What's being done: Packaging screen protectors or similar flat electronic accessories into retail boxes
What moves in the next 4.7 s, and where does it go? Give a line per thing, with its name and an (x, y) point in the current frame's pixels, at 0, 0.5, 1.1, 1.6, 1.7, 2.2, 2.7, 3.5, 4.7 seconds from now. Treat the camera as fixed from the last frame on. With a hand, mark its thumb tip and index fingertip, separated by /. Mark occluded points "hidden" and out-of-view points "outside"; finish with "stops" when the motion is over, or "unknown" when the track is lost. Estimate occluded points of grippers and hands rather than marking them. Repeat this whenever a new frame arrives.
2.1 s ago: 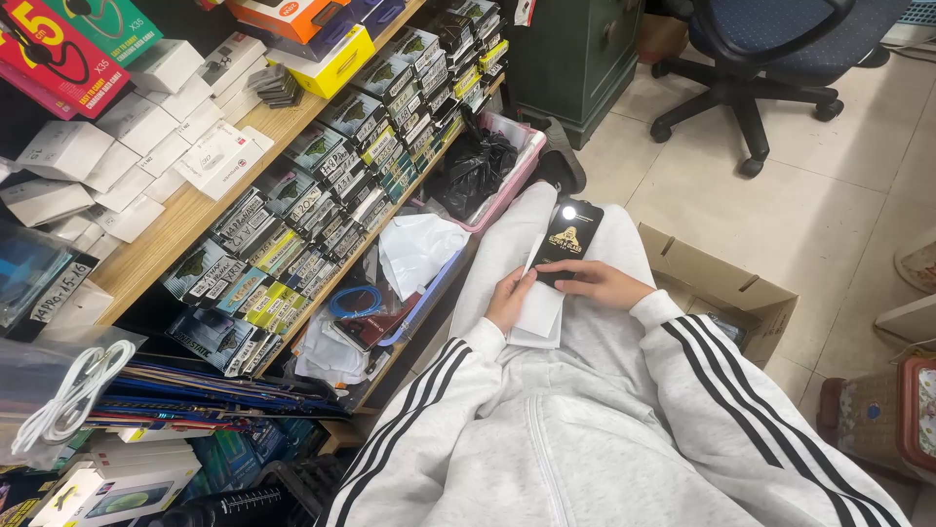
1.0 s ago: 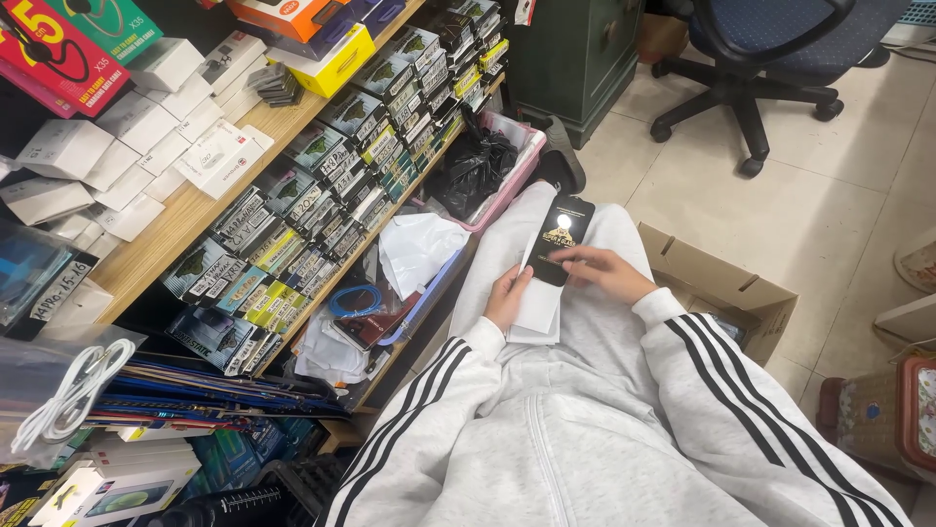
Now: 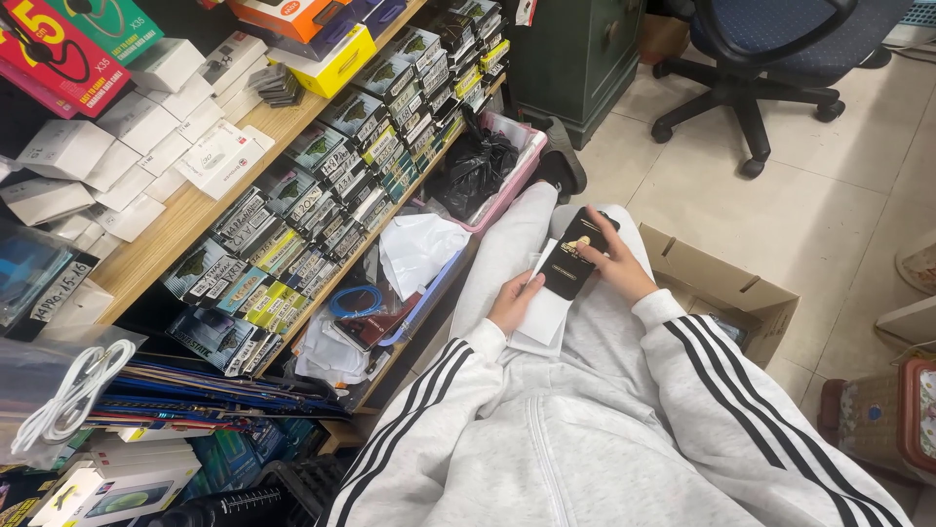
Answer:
black screen protector with gold logo: (578, 252) (574, 246) (576, 248) (575, 251) (591, 237) (591, 226) (575, 244) hidden hidden
translucent white sleeve: (546, 305) (541, 308) (548, 306) (543, 309) (544, 306) (546, 305) (548, 307) (544, 307) (707, 340)
stack of sleeved screen protectors: (532, 346) (531, 343) (535, 343) (526, 304) (526, 304) (526, 304) (527, 298) (530, 292) (545, 304)
right hand: (577, 244)/(586, 203) (558, 269)/(542, 247) (577, 246)/(582, 225) (571, 241)/(573, 235) (591, 224)/(591, 220) (599, 224)/(600, 224) (574, 244)/(578, 224) (563, 275)/(558, 264) (734, 349)/(737, 336)

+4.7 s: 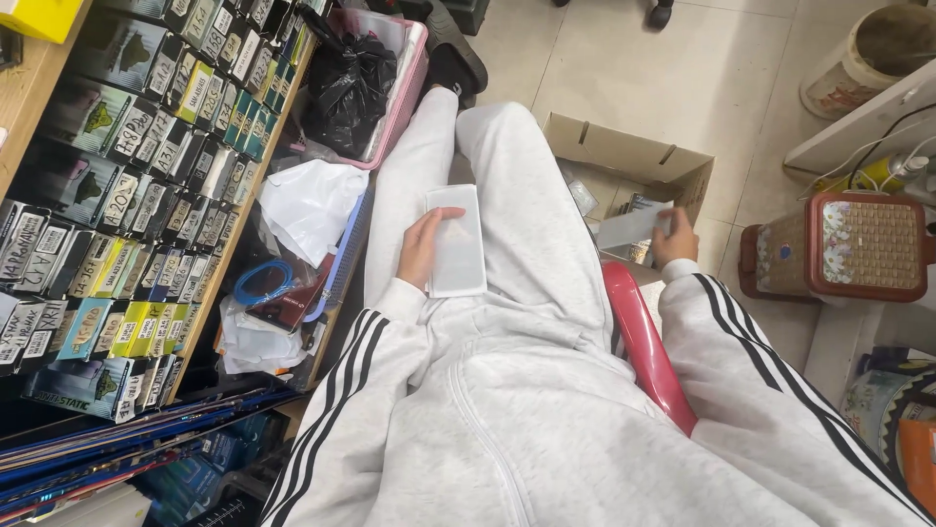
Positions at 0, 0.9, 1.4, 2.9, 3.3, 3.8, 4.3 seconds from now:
black screen protector with gold logo: hidden hidden hidden (473, 161) (482, 150) (483, 159) (459, 179)
stack of sleeved screen protectors: (455, 246) (455, 247) (448, 253) (443, 272) (447, 280) (454, 290) (448, 291)
left hand: (436, 210)/(463, 212) (445, 222)/(453, 204) (448, 220)/(440, 199) (455, 219)/(461, 215) (452, 216)/(458, 214) (443, 211)/(450, 206) (437, 209)/(442, 201)
right hand: (659, 230)/(660, 216) (578, 165)/(584, 151) (446, 204)/(451, 181) (474, 148)/(473, 151) (486, 146)/(488, 148) (491, 143)/(494, 150) (466, 170)/(468, 118)

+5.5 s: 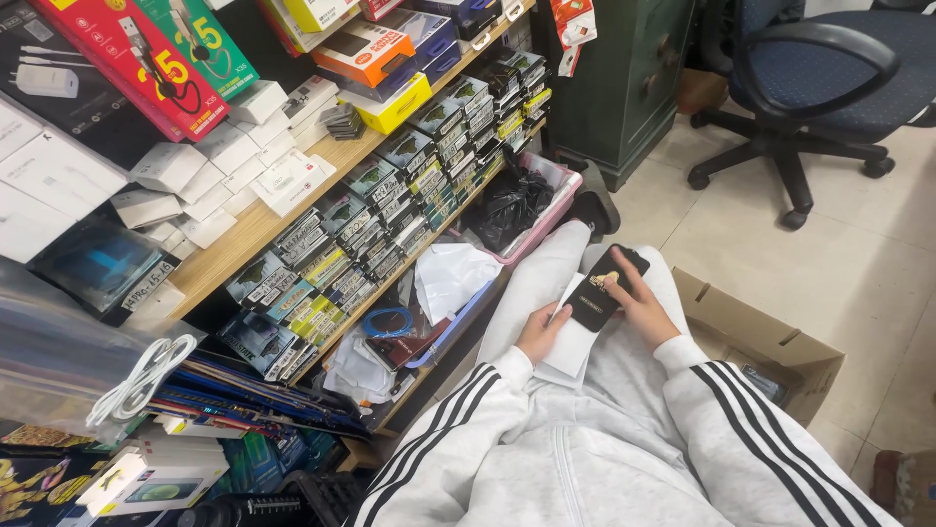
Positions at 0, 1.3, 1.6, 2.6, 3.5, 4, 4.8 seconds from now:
black screen protector with gold logo: (605, 287) (607, 284) (602, 278) (599, 277) (595, 274) (591, 273) (601, 280)
right hand: (601, 277)/(608, 244) (600, 279)/(610, 245) (578, 304)/(573, 274) (584, 304)/(573, 288) (589, 293)/(577, 286) (588, 298)/(579, 276) (612, 278)/(632, 244)

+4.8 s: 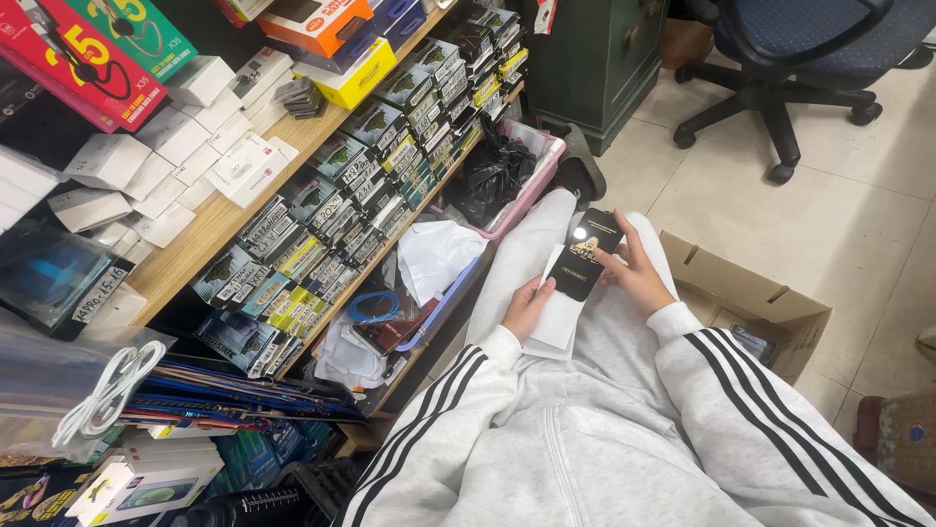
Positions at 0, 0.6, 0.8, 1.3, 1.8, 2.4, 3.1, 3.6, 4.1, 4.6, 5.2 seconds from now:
right hand: (596, 251)/(616, 213) (572, 274)/(562, 251) (595, 252)/(614, 212) (572, 278)/(560, 251) (559, 301)/(544, 273) (558, 298)/(543, 272) (559, 300)/(544, 277) (589, 251)/(607, 209) (559, 290)/(544, 282) (584, 265)/(586, 236) (581, 261)/(577, 235)

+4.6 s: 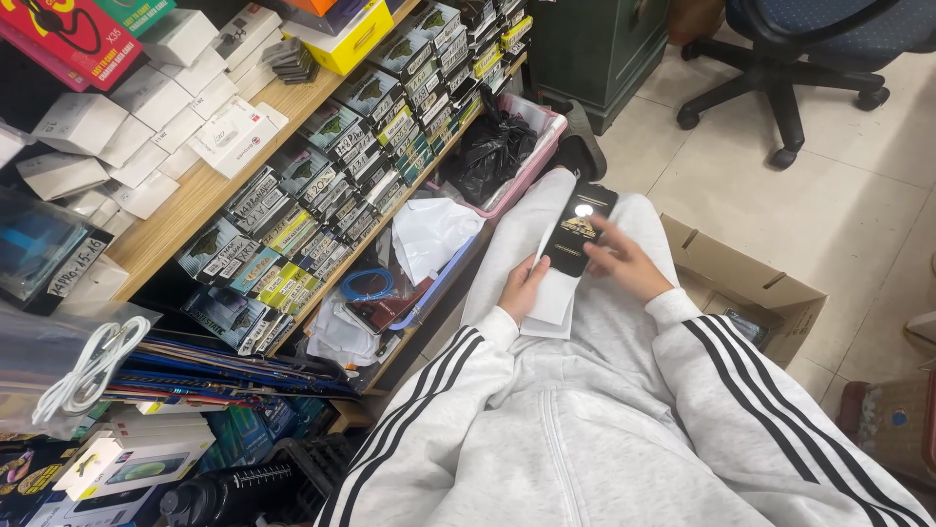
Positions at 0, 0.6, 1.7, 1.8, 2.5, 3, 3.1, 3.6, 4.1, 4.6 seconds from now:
black screen protector with gold logo: (579, 228) (577, 227) (591, 235) (586, 234) (590, 234) (593, 237) (592, 237) (584, 249) (615, 217) (602, 223)
translucent white sleeve: (551, 291) (552, 292) (554, 298) (551, 297) (552, 298) (557, 298) (555, 298) (560, 310) (563, 302) (561, 301)
stack of sleeved screen protectors: (546, 328) (544, 330) (544, 335) (542, 334) (542, 333) (543, 334) (543, 332) (543, 306) stops
right hand: (585, 248)/(588, 218) (582, 244)/(579, 217) (570, 258)/(562, 227) (555, 285)/(540, 256) (560, 275)/(547, 245) (604, 225)/(629, 187) (606, 227)/(635, 190) (578, 242)/(579, 222) (621, 217)/(625, 211) (609, 224)/(610, 217)

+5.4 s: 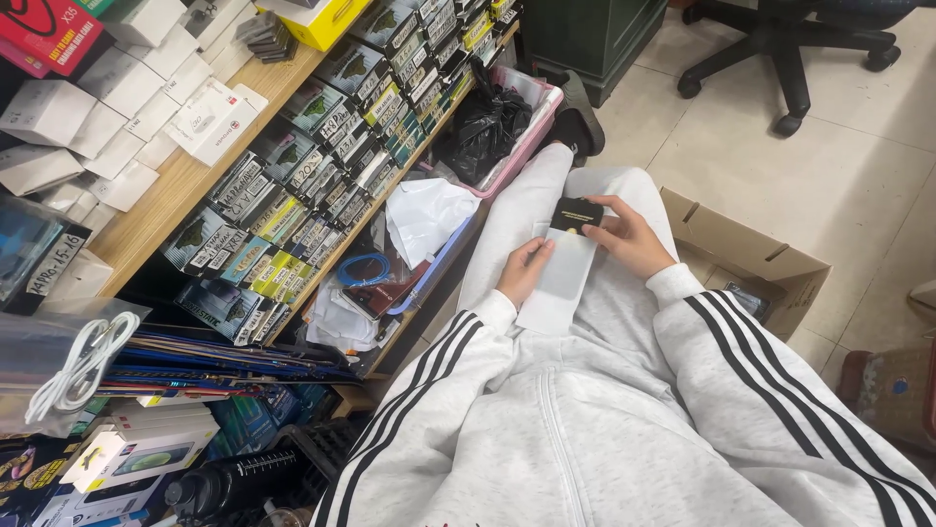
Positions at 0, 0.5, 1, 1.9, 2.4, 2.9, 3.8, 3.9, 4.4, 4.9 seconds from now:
translucent white sleeve: (559, 283) (571, 261) (604, 225) (725, 301) (707, 321) hidden hidden hidden hidden hidden
translucent white sleeve: hidden hidden (552, 282) (559, 274) (557, 274) (557, 273) (569, 265) (569, 266) (566, 270) (577, 262)
stack of sleeved screen protectors: (537, 284) (547, 283) (552, 285) (558, 278) (557, 278) (554, 277) (542, 286) (541, 287) (545, 285) (550, 297)
left hand: (557, 240)/(563, 248) (560, 242)/(565, 246) (546, 234)/(561, 240) (564, 250)/(574, 248) (560, 254)/(573, 249) (559, 256)/(565, 239) (568, 250)/(563, 243) (565, 250)/(560, 243) (576, 259)/(567, 247) (574, 260)/(567, 250)
right hand: (585, 231)/(583, 199) (600, 219)/(599, 195) (637, 197)/(646, 182) (752, 298)/(758, 295) (718, 339)/(738, 322) (686, 213)/(687, 202) (602, 213)/(591, 218) (600, 215)/(590, 225) (587, 235)/(589, 217) (604, 210)/(603, 205)

